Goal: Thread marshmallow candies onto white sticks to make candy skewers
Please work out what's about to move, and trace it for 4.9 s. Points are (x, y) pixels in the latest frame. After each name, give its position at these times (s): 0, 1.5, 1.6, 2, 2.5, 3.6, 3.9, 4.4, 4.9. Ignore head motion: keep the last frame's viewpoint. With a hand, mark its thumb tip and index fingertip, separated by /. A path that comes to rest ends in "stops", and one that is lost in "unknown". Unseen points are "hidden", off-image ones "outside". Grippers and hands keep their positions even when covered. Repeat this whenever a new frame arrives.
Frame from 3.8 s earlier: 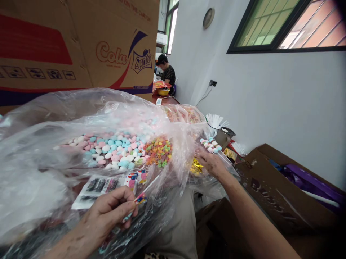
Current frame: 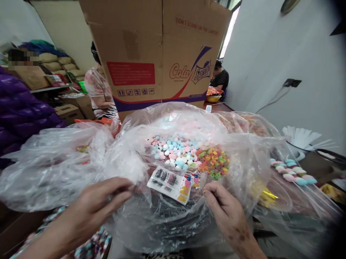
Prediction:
marshmallow skewer with green gummies: (289, 176) (289, 176) (289, 176) (289, 176) hidden (222, 178) (219, 180) (212, 189) (198, 199)
printed clear candy wrapper: (173, 183) (202, 190) (201, 192) (195, 190) (189, 195) (180, 186) (181, 188) (181, 192) (187, 204)
left hand: (129, 198)/(130, 188) (202, 188)/(191, 196) (203, 189)/(194, 194) (199, 186)/(193, 197) (194, 190)/(189, 204) (178, 187)/(178, 192) (180, 189)/(177, 194) (179, 189)/(178, 202) (188, 206)/(187, 211)
right hand: (205, 191)/(203, 197) (220, 184)/(221, 198) (221, 183)/(224, 199) (295, 175)/(286, 173) unknown

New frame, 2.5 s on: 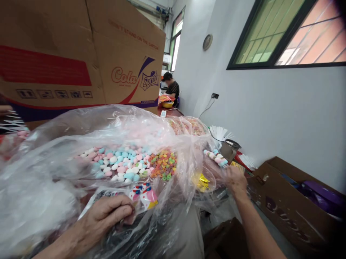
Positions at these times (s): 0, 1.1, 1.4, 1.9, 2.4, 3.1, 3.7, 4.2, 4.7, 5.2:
marshmallow skewer with green gummies: hidden (164, 182) (162, 184) (154, 197) (139, 214) (132, 221) (113, 248) (110, 253) (106, 258) (102, 257)
printed clear candy wrapper: (124, 216) (115, 208) (116, 210) (116, 216) (121, 229) (109, 246) (108, 253) (128, 200) outside outside
left hand: (135, 206)/(131, 224) (117, 208)/(118, 215) (119, 210)/(117, 218) (116, 212)/(117, 228) (126, 229)/(127, 234) (132, 234)/(132, 233) (138, 209)/(133, 223) (135, 196)/(128, 209) (133, 218)/(133, 219) (133, 219)/(127, 235)

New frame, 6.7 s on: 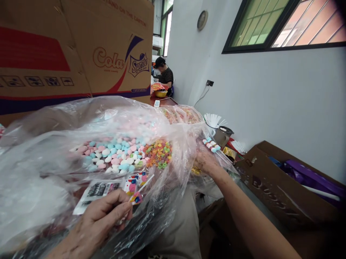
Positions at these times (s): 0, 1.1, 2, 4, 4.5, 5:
marshmallow skewer with green gummies: (123, 214) (126, 221) (109, 218) outside hidden hidden
printed clear candy wrapper: (124, 212) (125, 223) (108, 221) outside hidden hidden
printed clear candy wrapper: hidden hidden hidden (106, 197) (106, 197) (122, 194)
left hand: (135, 200)/(129, 217) (141, 193)/(136, 205) (134, 191)/(131, 194) (21, 216)/(15, 203) unknown

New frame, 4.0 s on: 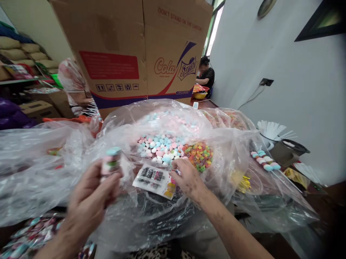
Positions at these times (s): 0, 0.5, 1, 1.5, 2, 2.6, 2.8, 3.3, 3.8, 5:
marshmallow skewer with orange gummies: (269, 160) (269, 160) (269, 160) (269, 160) (269, 160) (270, 160) (273, 153) (204, 179) (192, 189) (157, 201)
printed clear candy wrapper: (155, 180) (155, 180) (167, 182) (172, 184) (172, 185) (167, 190) (163, 185) (165, 184) (169, 190) (156, 203)
right hand: (172, 173)/(170, 172) (173, 170)/(171, 173) (176, 170)/(173, 177) (190, 172)/(193, 185) (228, 163)/(222, 171) (279, 176)/(275, 180) (296, 178)/(285, 179) (248, 188)/(241, 187) (234, 189)/(227, 192) (177, 187)/(175, 192)

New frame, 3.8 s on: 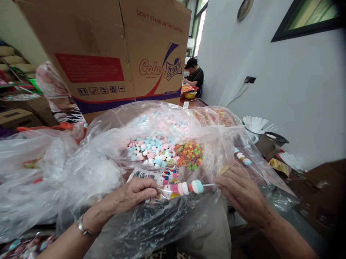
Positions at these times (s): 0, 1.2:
marshmallow skewer with orange gummies: (183, 189) (146, 206)
printed clear candy wrapper: (161, 193) (148, 208)
left hand: (158, 192)/(157, 202) (154, 222)/(151, 212)
right hand: (221, 185)/(215, 188) (166, 189)/(165, 194)

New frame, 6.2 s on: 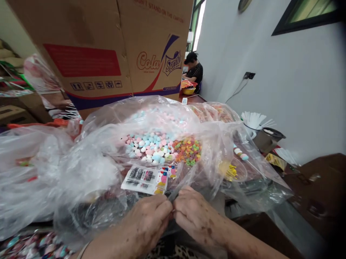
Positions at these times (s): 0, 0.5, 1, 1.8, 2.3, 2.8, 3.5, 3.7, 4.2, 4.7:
marshmallow skewer with orange gummies: hidden (153, 179) (160, 183) (165, 188) (161, 183) (155, 180) (146, 176) (155, 162) hidden hidden
printed clear candy wrapper: hidden (152, 181) (159, 185) (164, 190) (161, 183) (167, 172) (144, 177) (155, 164) hidden hidden
left hand: (166, 213)/(169, 225) (160, 166)/(157, 177) (172, 168)/(165, 175) (176, 168)/(171, 172) (167, 171)/(164, 175) (165, 190)/(167, 194) (130, 139)/(149, 149) (151, 155)/(158, 170) unknown
right hand: (174, 213)/(182, 225) (234, 157)/(231, 160) unknown

